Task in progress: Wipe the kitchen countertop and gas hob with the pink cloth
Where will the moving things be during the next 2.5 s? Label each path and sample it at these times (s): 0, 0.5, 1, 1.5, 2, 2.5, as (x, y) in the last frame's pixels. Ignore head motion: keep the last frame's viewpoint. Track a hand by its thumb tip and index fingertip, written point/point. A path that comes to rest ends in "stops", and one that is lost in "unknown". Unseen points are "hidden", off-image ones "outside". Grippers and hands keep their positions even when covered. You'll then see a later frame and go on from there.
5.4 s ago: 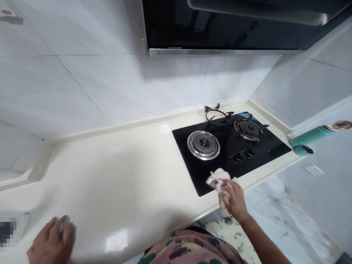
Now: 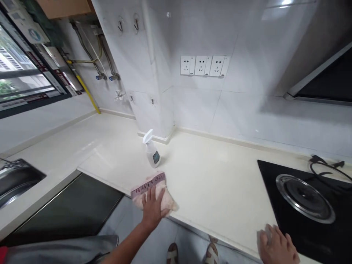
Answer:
pink cloth with purple stripe: (153, 194) (185, 200) (163, 169) (209, 191) (194, 189) (220, 169)
left hand: (166, 206)/(163, 190) (199, 228)/(197, 200) (177, 173)/(171, 162) (224, 216)/(221, 191) (205, 210)/(205, 188) (236, 184)/(230, 168)

